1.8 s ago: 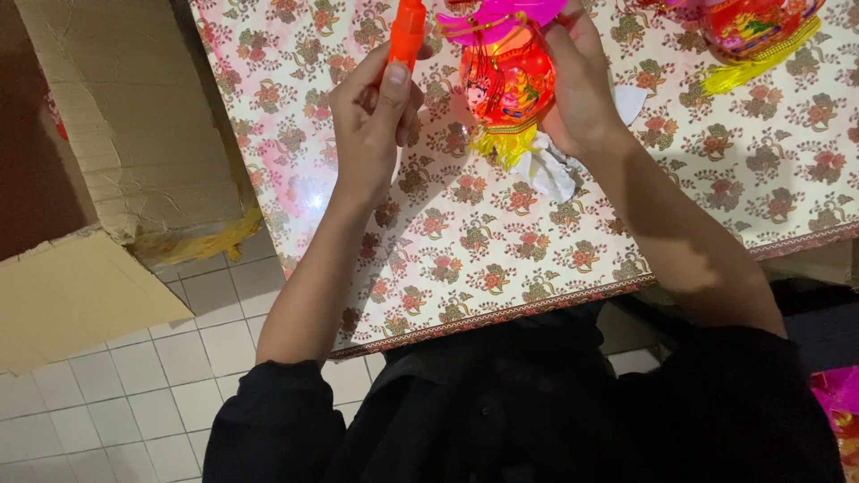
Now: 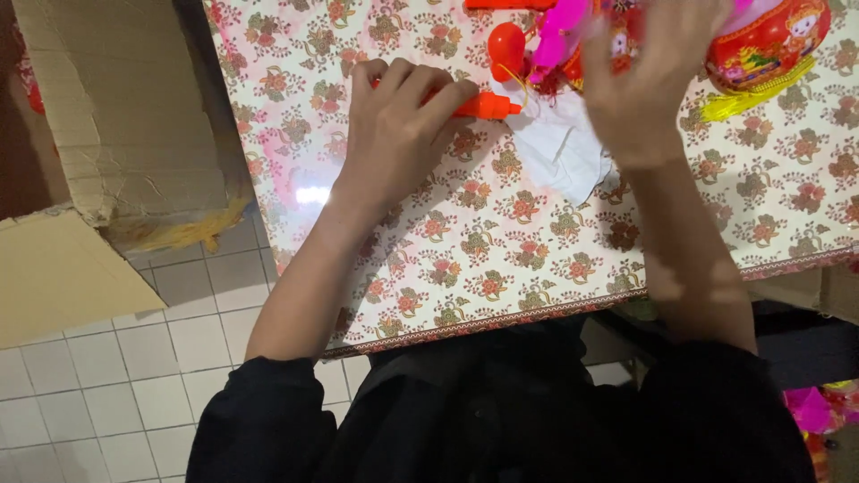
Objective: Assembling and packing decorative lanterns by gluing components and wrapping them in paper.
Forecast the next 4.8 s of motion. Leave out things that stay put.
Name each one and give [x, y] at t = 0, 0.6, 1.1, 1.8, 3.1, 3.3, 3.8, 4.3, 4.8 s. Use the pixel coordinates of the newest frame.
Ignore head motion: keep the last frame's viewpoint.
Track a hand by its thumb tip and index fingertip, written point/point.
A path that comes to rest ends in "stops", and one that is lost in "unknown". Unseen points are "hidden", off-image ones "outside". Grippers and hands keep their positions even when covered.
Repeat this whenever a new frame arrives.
orange lantern handle tube: [450, 101] [456, 114] [456, 121] [459, 118] [458, 115] [467, 113] [439, 103] [452, 100] [463, 120]
small orange handle cap: [498, 106] [510, 103] [504, 105] [508, 97] [495, 101] [494, 103] [508, 80] [469, 119] [469, 119]
blue and white battery: hidden hidden hidden hidden hidden hidden [447, 102] [471, 91] [494, 118]
left hand: [456, 96]/[467, 92] [492, 112]/[482, 92] [476, 131]/[460, 100] [491, 141]/[460, 102] [486, 131]/[463, 102] [474, 112]/[460, 123] [465, 123]/[469, 91] [466, 103]/[476, 68] [485, 123]/[481, 118]
right hand: [587, 20]/outside [488, 111]/[507, 105] [499, 93]/[499, 100] [483, 99]/[498, 97] [469, 119]/[489, 99] [487, 85]/[486, 99] [501, 87]/[509, 69] [476, 129]/[492, 96] [482, 128]/[489, 109]

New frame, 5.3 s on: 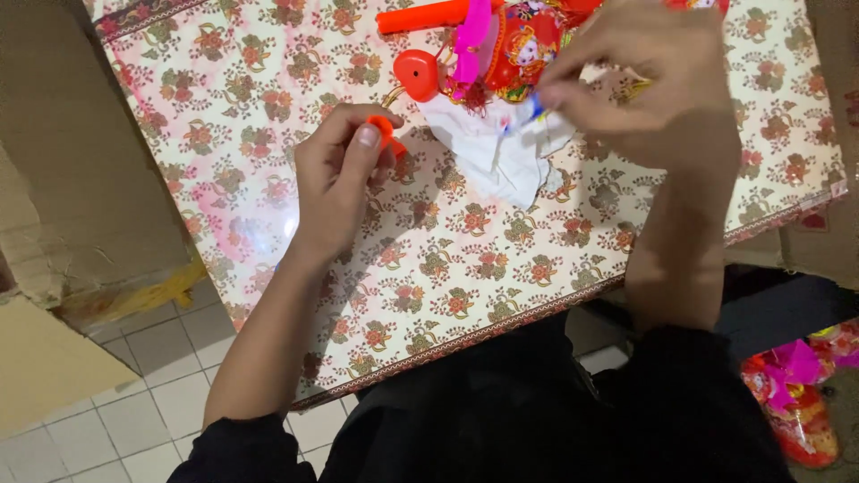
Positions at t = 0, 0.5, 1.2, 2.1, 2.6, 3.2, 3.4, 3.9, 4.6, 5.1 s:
orange lantern handle tube: [376, 131] [352, 120] [319, 113] [349, 123] [359, 148] [355, 137] [355, 140] [347, 155] [360, 165] [371, 134]
small orange handle cap: [399, 150] [399, 150] [399, 150] [399, 150] [361, 154] [363, 152] [363, 156] [379, 165] [398, 169] [411, 138]
blue and white battery: [523, 115] [507, 157] [512, 148] stops
left hand: [371, 127]/[394, 124] [369, 125]/[361, 79] [373, 115]/[386, 133] [364, 131]/[350, 105] [344, 169]/[346, 162] [361, 146]/[364, 118] [349, 153]/[364, 120] [375, 161]/[369, 137] [391, 179]/[383, 156] [357, 133]/[355, 136]
right hand: [544, 86]/[542, 79] [527, 125]/[533, 145] [402, 151]/[382, 133] [524, 111]/[535, 139] [427, 144]/[374, 137] [397, 131]/[383, 107] [401, 125]/[376, 107] [391, 155]/[381, 118] [403, 161]/[408, 139] [418, 136]/[415, 105]

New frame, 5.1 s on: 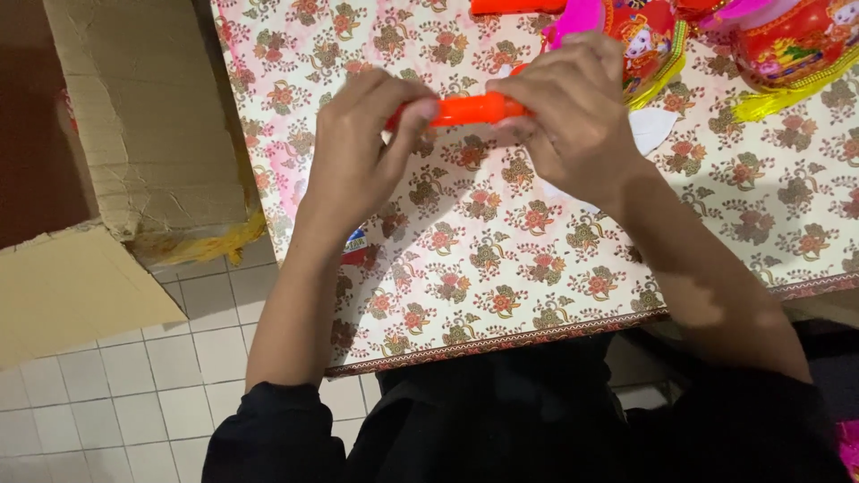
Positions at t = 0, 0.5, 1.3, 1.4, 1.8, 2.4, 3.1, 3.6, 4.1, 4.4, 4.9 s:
red lantern with pink top and yellow tassel: [639, 40] [639, 40] [639, 40] [639, 40] [639, 40] [639, 40] [639, 40] [621, 44] [638, 23] [609, 47] [510, 101]
orange lantern handle tube: [447, 111] [449, 111] [454, 108] [453, 108] [452, 111] [450, 112] [459, 124] [427, 92] [421, 101] [423, 105] [423, 108]
small orange handle cap: [502, 107] [514, 106] [526, 104] [527, 104] [516, 109] [510, 114] [514, 122] [468, 42] [435, 19] [438, 32] [401, 51]
left hand: [436, 106]/[430, 112] [426, 96]/[435, 64] [450, 113]/[441, 58] [455, 119]/[442, 59] [455, 116]/[445, 103] [457, 120]/[449, 101] [462, 124]/[459, 107] [445, 100]/[430, 73] [417, 87]/[448, 59] [417, 103]/[452, 85] [498, 144]/[452, 66]
right hand: [493, 120]/[496, 87] [509, 115]/[505, 79] [514, 118]/[512, 78] [513, 121]/[512, 79] [513, 120]/[506, 83] [500, 119]/[502, 90] [507, 135]/[514, 102] [562, 105]/outside outside [705, 4]/outside [534, 96]/[539, 32]

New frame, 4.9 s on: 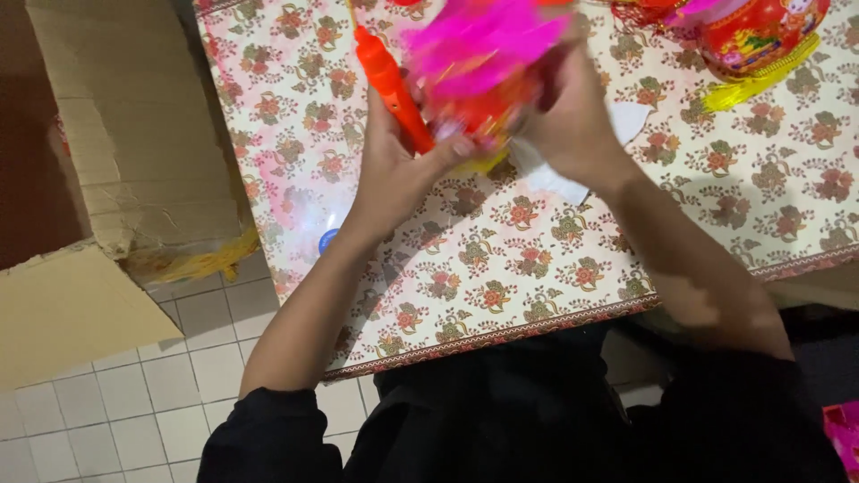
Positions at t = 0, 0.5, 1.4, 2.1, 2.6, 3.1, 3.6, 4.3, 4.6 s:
red lantern with pink top and yellow tassel: [483, 97] [334, 42] [354, 53] [364, 60] [392, 104] [444, 115] [442, 98] [452, 93] [449, 95]
orange lantern handle tube: [401, 107] [271, 69] [290, 73] [283, 71] [318, 93] [372, 109] stops
small orange handle cap: [369, 47] [207, 32] [226, 31] [224, 33] [262, 48] [301, 64] [336, 79] [340, 54] [340, 60]
blue and white battery: [565, 145] [565, 145] [565, 145] [565, 145] [565, 145] [565, 145] [558, 217] [550, 295] [542, 266]
blue and white battery: [559, 117] [559, 117] [559, 117] [559, 117] [559, 117] [559, 117] [559, 117] [559, 117] [649, 176]
white tissue sheet: [557, 174] [557, 174] [536, 78] [610, 98] [591, 260] [635, 236] [509, 251] [526, 226] [509, 208]
small crumpled tissue wad: [605, 181] [605, 181] [605, 181] [605, 181] [605, 181] [605, 181] [605, 181] [605, 181] [611, 152]
left hand: [473, 138]/[428, 67] [301, 58]/[295, 37] [311, 58]/[307, 43] [319, 70]/[294, 36] [335, 93]/[312, 56] [399, 100]/[358, 66] [408, 92]/[374, 60] [425, 95]/[393, 69] [424, 97]/[391, 71]
right hand: [504, 90]/[507, 31] [531, 117]/[534, 78] [572, 13]/[578, 27] [652, 59]/[659, 121] [598, 246]/[592, 251] [670, 252]/[670, 236] [549, 262]/[544, 270] [566, 253]/[567, 262] [559, 219]/[558, 222]

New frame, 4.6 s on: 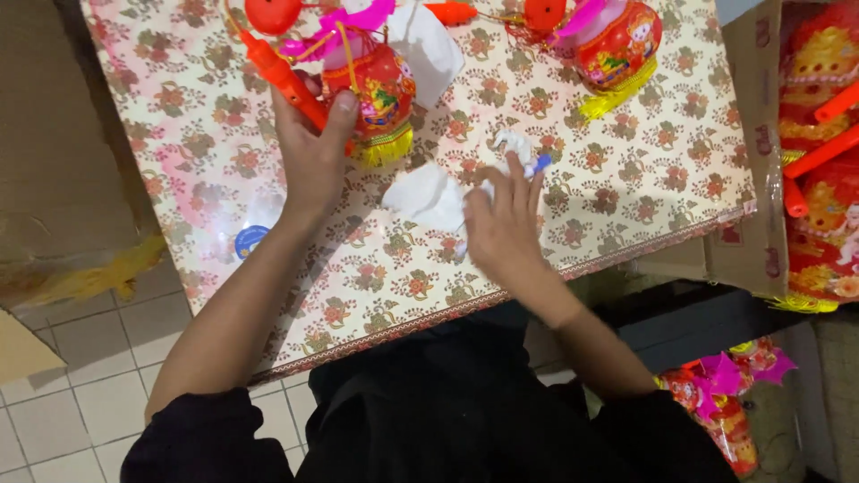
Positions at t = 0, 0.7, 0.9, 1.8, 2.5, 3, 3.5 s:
red lantern with pink top and yellow tassel: [369, 91] [372, 96] [376, 99] [367, 83] [403, 115] [409, 117] [409, 107]
orange lantern handle tube: [298, 97] [306, 99] [306, 95] [290, 84] [325, 116] [328, 108] [333, 110]
small orange handle cap: [259, 52] [272, 52] [272, 47] hidden [289, 52] [285, 48] [298, 54]
blue and white battery: [462, 250] [492, 132] [508, 130] stops
blue and white battery: [540, 165] [541, 119] [542, 106] stops
white tissue sheet: [429, 197] [462, 84] [516, 72] [553, 99] [456, 92] [459, 98] [453, 80]
small crumpled tissue wad: [513, 148] [517, 63] stops
left hand: [346, 93]/[312, 67] [361, 99]/[320, 53] [365, 99]/[318, 51] [339, 87]/[321, 70] [396, 144]/[353, 72] [383, 126]/[351, 87] [385, 118]/[349, 93]
right hand: [474, 208]/[474, 212] [513, 91]/[504, 89] [571, 51]/[560, 48] [573, 52]/[587, 42] [463, 102]/[414, 76] [461, 124]/[460, 70] [451, 104]/[455, 53]

